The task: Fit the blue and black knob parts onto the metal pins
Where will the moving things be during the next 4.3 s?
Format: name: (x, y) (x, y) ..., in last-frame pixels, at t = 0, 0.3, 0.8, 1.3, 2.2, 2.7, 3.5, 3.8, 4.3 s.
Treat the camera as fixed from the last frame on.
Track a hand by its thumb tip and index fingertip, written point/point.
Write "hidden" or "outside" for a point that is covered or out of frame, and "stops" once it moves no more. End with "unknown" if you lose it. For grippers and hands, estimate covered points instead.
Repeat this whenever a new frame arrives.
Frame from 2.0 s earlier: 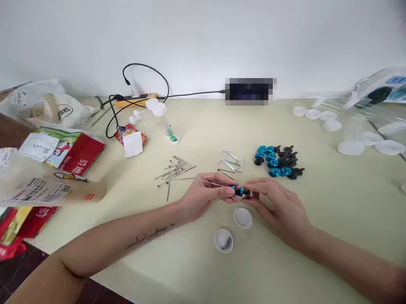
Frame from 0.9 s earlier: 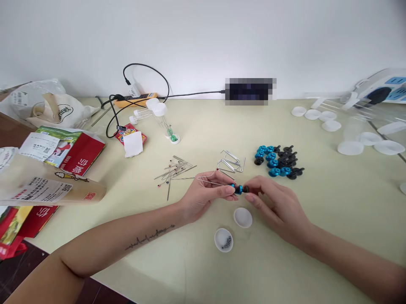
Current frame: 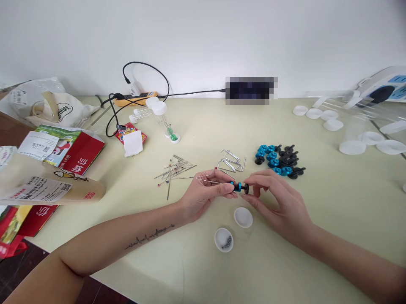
right hand: (248, 195)/(247, 185) (250, 193)/(245, 192) (248, 194)/(249, 181) (248, 198)/(247, 183) (250, 193)/(245, 191) (246, 195)/(249, 182) (261, 190)/(246, 185) (264, 192)/(247, 195) (269, 195)/(245, 182)

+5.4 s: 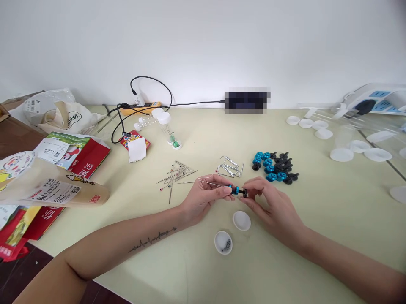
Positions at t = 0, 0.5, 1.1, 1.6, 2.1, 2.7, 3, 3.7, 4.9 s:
right hand: (246, 197)/(245, 193) (245, 195)/(243, 192) (246, 196)/(248, 202) (249, 192)/(246, 200) (246, 195)/(244, 195) (246, 196)/(245, 196) (244, 196)/(243, 192) (246, 197)/(245, 198) (245, 196)/(245, 193)

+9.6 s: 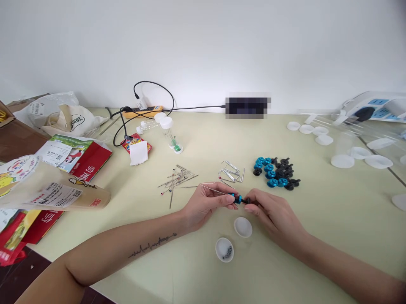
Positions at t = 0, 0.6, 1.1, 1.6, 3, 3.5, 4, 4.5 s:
left hand: (234, 199)/(237, 194) (233, 199)/(236, 192) (232, 194)/(235, 189) (234, 194)/(236, 189) (228, 192)/(231, 187) stops
right hand: (246, 203)/(250, 210) (248, 200)/(248, 201) (253, 196)/(246, 201) (255, 192)/(249, 204) (255, 201)/(240, 194) (256, 206)/(241, 195) (257, 206)/(242, 190) (258, 205)/(242, 189)

